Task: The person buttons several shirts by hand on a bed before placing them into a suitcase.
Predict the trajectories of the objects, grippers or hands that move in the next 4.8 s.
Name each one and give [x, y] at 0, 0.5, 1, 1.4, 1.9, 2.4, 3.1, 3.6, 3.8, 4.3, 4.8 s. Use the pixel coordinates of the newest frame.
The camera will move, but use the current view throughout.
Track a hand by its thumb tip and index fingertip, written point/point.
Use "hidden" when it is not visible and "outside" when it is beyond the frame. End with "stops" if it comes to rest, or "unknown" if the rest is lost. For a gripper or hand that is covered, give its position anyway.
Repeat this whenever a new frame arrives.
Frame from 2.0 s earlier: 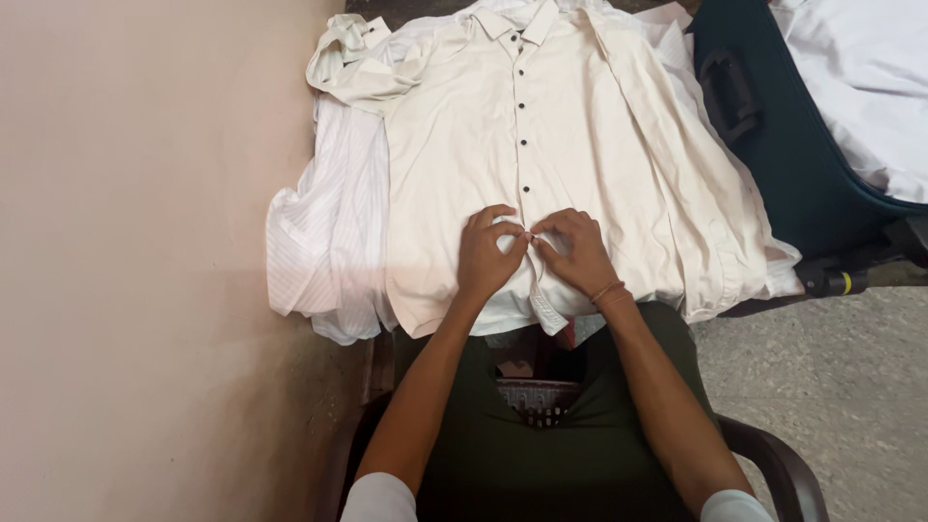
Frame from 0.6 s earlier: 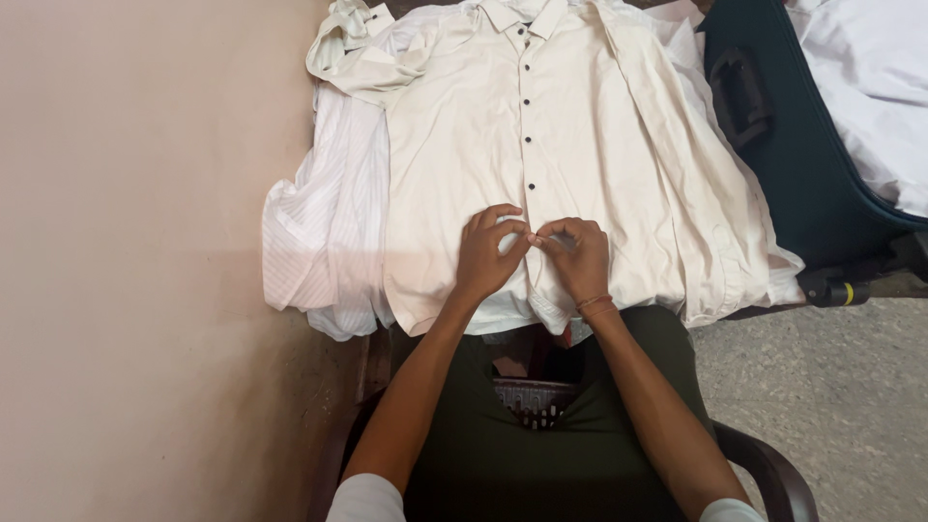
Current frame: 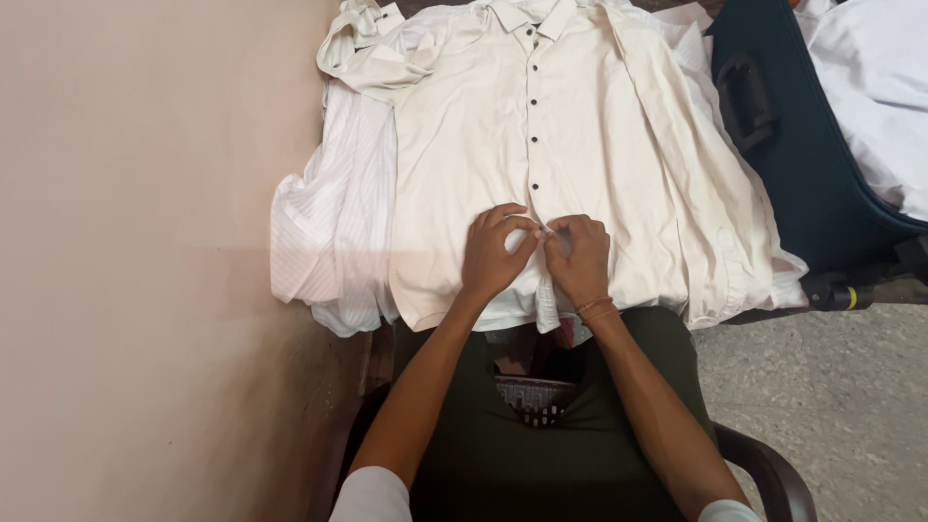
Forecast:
left hand: [539, 236]/[535, 231] [541, 254]/[538, 235] [531, 276]/[529, 274] [532, 190]/[528, 202] [540, 179]/[534, 182] [536, 185]/[533, 181] [519, 187]/[518, 181] [526, 190]/[527, 184] [524, 189]/[528, 183] [530, 186]/[527, 176] [514, 193]/[533, 178]
right hand: [547, 237]/[551, 228] [553, 229]/[557, 225] [546, 229]/[549, 226] [548, 236]/[556, 237] [541, 225]/[544, 226] [537, 190]/[546, 186] [525, 189]/[535, 192] [531, 198]/[534, 191] [531, 197]/[537, 193] [533, 190]/[540, 187] [534, 194]/[543, 178]

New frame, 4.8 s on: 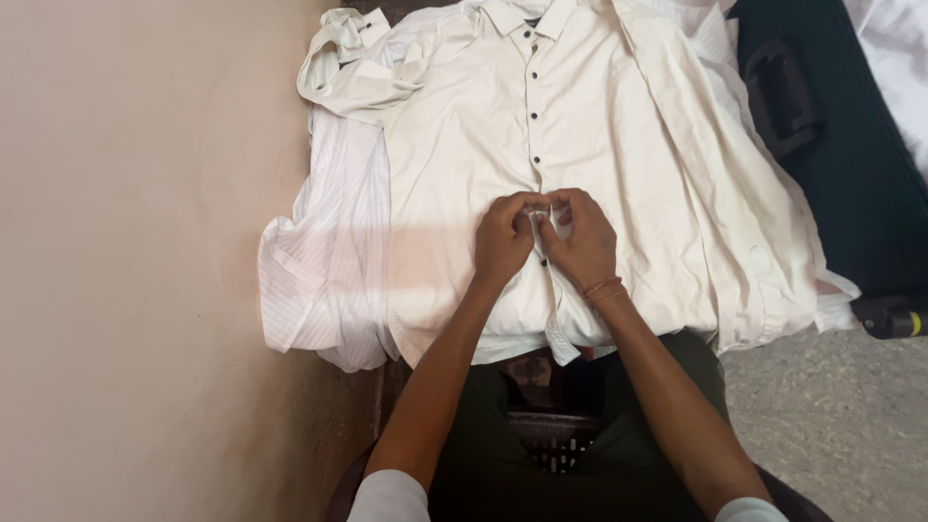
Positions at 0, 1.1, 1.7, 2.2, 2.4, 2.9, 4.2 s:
left hand: [520, 215]/[541, 199] [536, 211]/[541, 206] [537, 206]/[543, 206] [541, 184]/[539, 192] [537, 171]/[533, 188] [537, 154]/[521, 149] [530, 158]/[513, 140]
right hand: [542, 217]/[552, 200] [553, 213]/[555, 203] [555, 212]/[556, 200] [554, 207]/[555, 206] [546, 211]/[547, 210] [542, 206]/[543, 209] [537, 159]/[544, 161]

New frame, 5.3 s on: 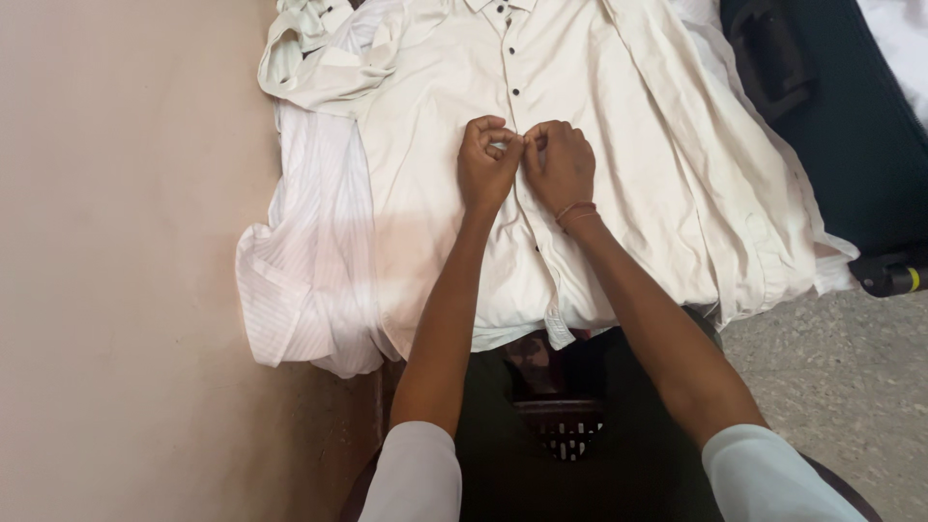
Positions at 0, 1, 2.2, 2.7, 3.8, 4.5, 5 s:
left hand: [520, 139]/[499, 125] [512, 143]/[508, 124] [541, 199]/[535, 188] [536, 193]/[533, 193] [513, 93]/[507, 100] stops
right hand: [528, 144]/[532, 140] [520, 151]/[522, 140] [536, 136]/[539, 129] [530, 134]/[536, 134] [521, 93]/[523, 90] stops

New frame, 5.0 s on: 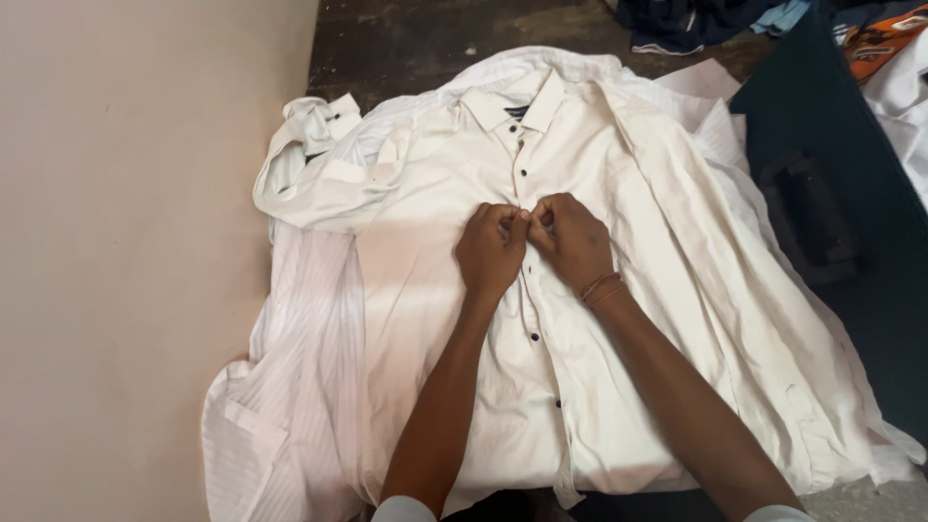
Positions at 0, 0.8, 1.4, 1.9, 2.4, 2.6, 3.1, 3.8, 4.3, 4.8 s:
left hand: [523, 211]/[518, 217] [525, 212]/[523, 203] [515, 186]/[512, 187] [526, 171]/[517, 172] [525, 165]/[518, 163] [523, 163]/[517, 160] [519, 167]/[518, 164] [518, 171]/[515, 168] [514, 172]/[513, 164] [505, 184]/[519, 168]
right hand: [526, 219]/[539, 213] [526, 219]/[540, 206] [537, 218]/[533, 207] [537, 217]/[536, 211] [538, 192]/[543, 192] [526, 167]/[534, 168] [528, 171]/[535, 168] [523, 175]/[536, 179] [522, 174]/[527, 167] [539, 168]/[539, 157]

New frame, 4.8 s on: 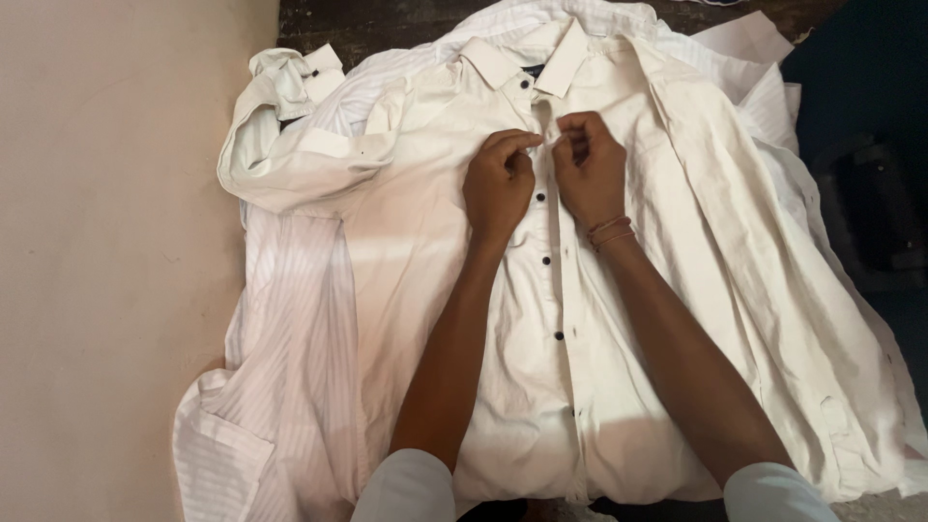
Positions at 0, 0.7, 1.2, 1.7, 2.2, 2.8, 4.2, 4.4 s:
cream shirt with dark buttons: [566, 276] [574, 267] [575, 274] [618, 340] [626, 392] [644, 425] [615, 271] [618, 268]
left hand: [519, 156]/[536, 137] [537, 149]/[540, 133] [553, 255]/[549, 221] [591, 472]/[583, 433] outside/[600, 503] outside/[609, 485] outside [712, 6]/[699, 13]
right hand: [560, 137]/[561, 124] [598, 112]/[596, 100] [569, 186]/[568, 162] [597, 489]/[621, 427] [614, 517]/[636, 505] outside outside outside

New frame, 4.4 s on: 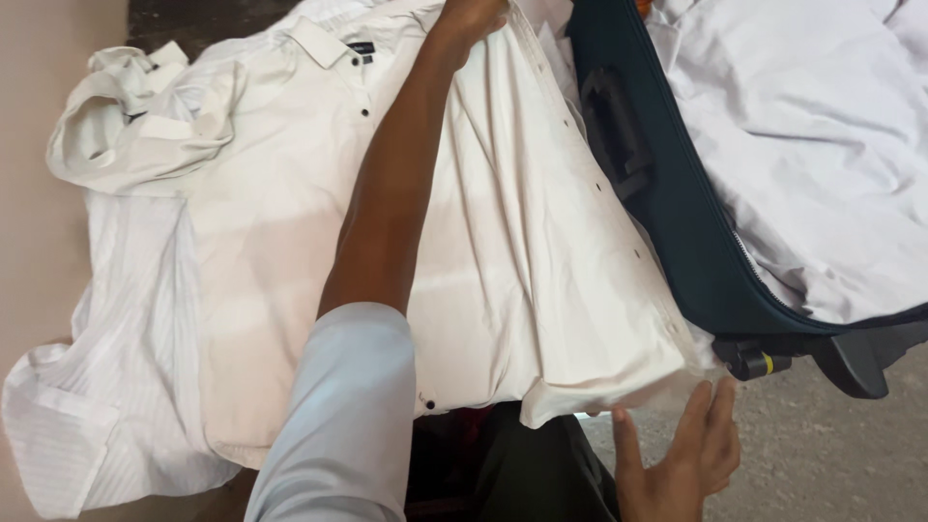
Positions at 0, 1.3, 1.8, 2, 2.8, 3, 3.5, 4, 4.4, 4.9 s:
cream shirt with dark buttons: [442, 232] [406, 253] [401, 261] [397, 273] [381, 289] [402, 268] [431, 251] [414, 230] [366, 240] [365, 336]
left hand: [504, 6]/[499, 12] [401, 452]/[384, 429] [380, 461]/[369, 458] [358, 479]/[351, 476] [293, 506]/[278, 501] [288, 516]/[274, 508] [302, 516]/[291, 505] [228, 482]/[222, 465] [229, 474]/[192, 463] outside
right hand: [623, 415]/[705, 385] [414, 447]/[426, 403] [399, 427]/[427, 393] [401, 429]/[428, 399] [306, 420]/[320, 381] [319, 332]/[383, 290] [341, 177]/[371, 156] [214, 62]/[196, 42] [164, 143]/[161, 114] outside/[190, 454]

